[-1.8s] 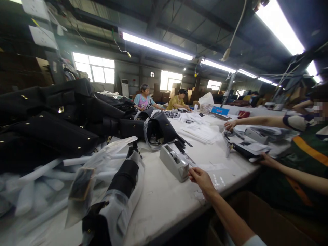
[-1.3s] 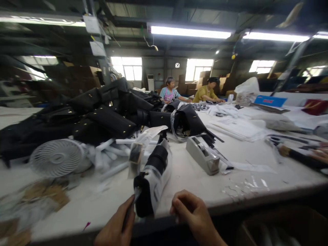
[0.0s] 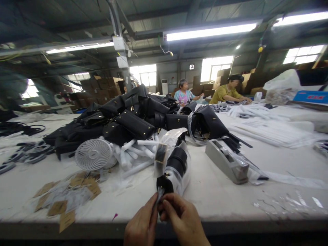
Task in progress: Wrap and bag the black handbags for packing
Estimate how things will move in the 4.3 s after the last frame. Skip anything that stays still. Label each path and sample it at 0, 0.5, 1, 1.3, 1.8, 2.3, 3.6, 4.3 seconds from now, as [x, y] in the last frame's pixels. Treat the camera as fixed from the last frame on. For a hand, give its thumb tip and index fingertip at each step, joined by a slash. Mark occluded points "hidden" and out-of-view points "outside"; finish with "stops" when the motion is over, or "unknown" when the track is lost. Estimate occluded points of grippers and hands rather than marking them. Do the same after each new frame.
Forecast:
left hand: [156, 210]/[157, 195] [156, 210]/[158, 197] [154, 208]/[156, 193] [155, 206]/[157, 194] [155, 210]/[158, 196] [153, 209]/[150, 193] [161, 207]/[162, 205] [166, 201]/[147, 182]
right hand: [162, 200]/[159, 204] [165, 201]/[165, 202] [165, 201]/[162, 197] [164, 204]/[163, 204] [160, 207]/[162, 197] [167, 198]/[163, 193] [187, 143]/[185, 138] [183, 137]/[180, 134]

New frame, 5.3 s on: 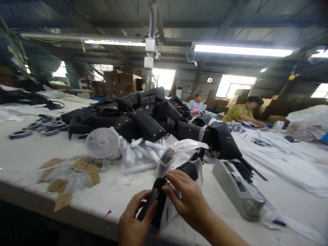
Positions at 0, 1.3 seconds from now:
left hand: [156, 201]/[151, 193] [146, 214]/[146, 201]

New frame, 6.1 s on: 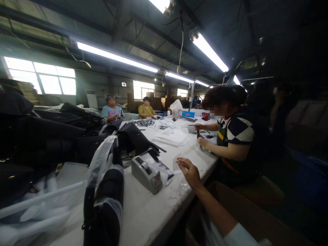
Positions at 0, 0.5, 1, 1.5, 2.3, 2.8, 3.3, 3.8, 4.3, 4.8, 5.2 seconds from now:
black handbag with plastic-wrapped handle: [107, 202] [107, 202] [101, 211] [89, 221] [92, 218] [92, 218] [92, 219] [93, 216] stops
clear plastic strap sleeve: [177, 165] [146, 220] outside outside outside outside outside outside outside outside outside
right hand: [179, 161]/[175, 161] outside outside outside outside outside outside outside outside outside outside

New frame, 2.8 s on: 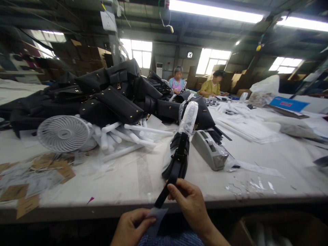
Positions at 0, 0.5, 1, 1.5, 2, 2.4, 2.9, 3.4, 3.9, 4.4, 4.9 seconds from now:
black handbag with plastic-wrapped handle: [177, 154] [177, 155] [178, 154] [178, 155] [178, 154] [179, 154] [178, 154] [179, 157] [183, 153] [184, 149] [183, 148]
clear plastic strap sleeve: [156, 220] [158, 220] [157, 219] [155, 216] [159, 219] [158, 220] [160, 218] [164, 220] [171, 195] [172, 183] [170, 183]
left hand: [156, 217]/[159, 219] [159, 218]/[159, 220] [158, 214]/[157, 218] [158, 213]/[157, 216] [155, 214]/[151, 195] [154, 212]/[149, 194] [158, 205]/[155, 189] [162, 213]/[159, 199] [174, 174]/[166, 166] [169, 161]/[165, 157] [172, 165]/[171, 162]
right hand: [168, 185]/[166, 187] [169, 185]/[167, 190] [170, 184]/[169, 192] [170, 185]/[167, 187] [171, 184]/[168, 186] [172, 185]/[169, 188] [168, 185]/[170, 195] [171, 187]/[171, 196] [182, 184]/[175, 180] [177, 168]/[173, 177] [175, 166]/[173, 177]

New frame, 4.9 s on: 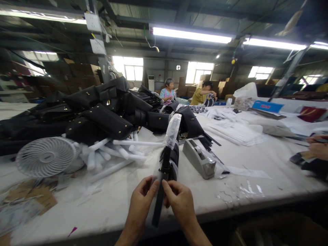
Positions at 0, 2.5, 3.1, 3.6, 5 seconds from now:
black handbag with plastic-wrapped handle: [170, 160] [165, 158] [168, 157] [167, 154] [168, 156]
clear plastic strap sleeve: [157, 200] [150, 198] [152, 197] [154, 195] [150, 184]
left hand: [158, 180]/[158, 177] [141, 199]/[142, 192] [159, 179]/[155, 177] [159, 180]/[157, 183] [150, 186]/[151, 179]
right hand: [162, 180]/[161, 192] [158, 177]/[157, 192] [162, 178]/[157, 186] [160, 177]/[157, 184] [156, 178]/[150, 180]

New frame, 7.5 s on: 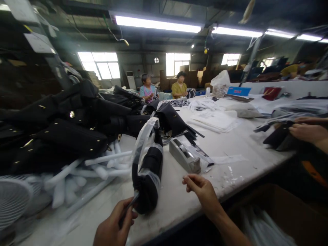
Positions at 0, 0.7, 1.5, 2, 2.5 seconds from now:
piece of clear tape: [183, 180] [133, 200] [132, 202] [134, 200] hidden
right hand: [184, 177]/[183, 179] [130, 198]/[132, 210] [132, 205]/[131, 208] [135, 203]/[142, 207] [134, 205]/[133, 205]

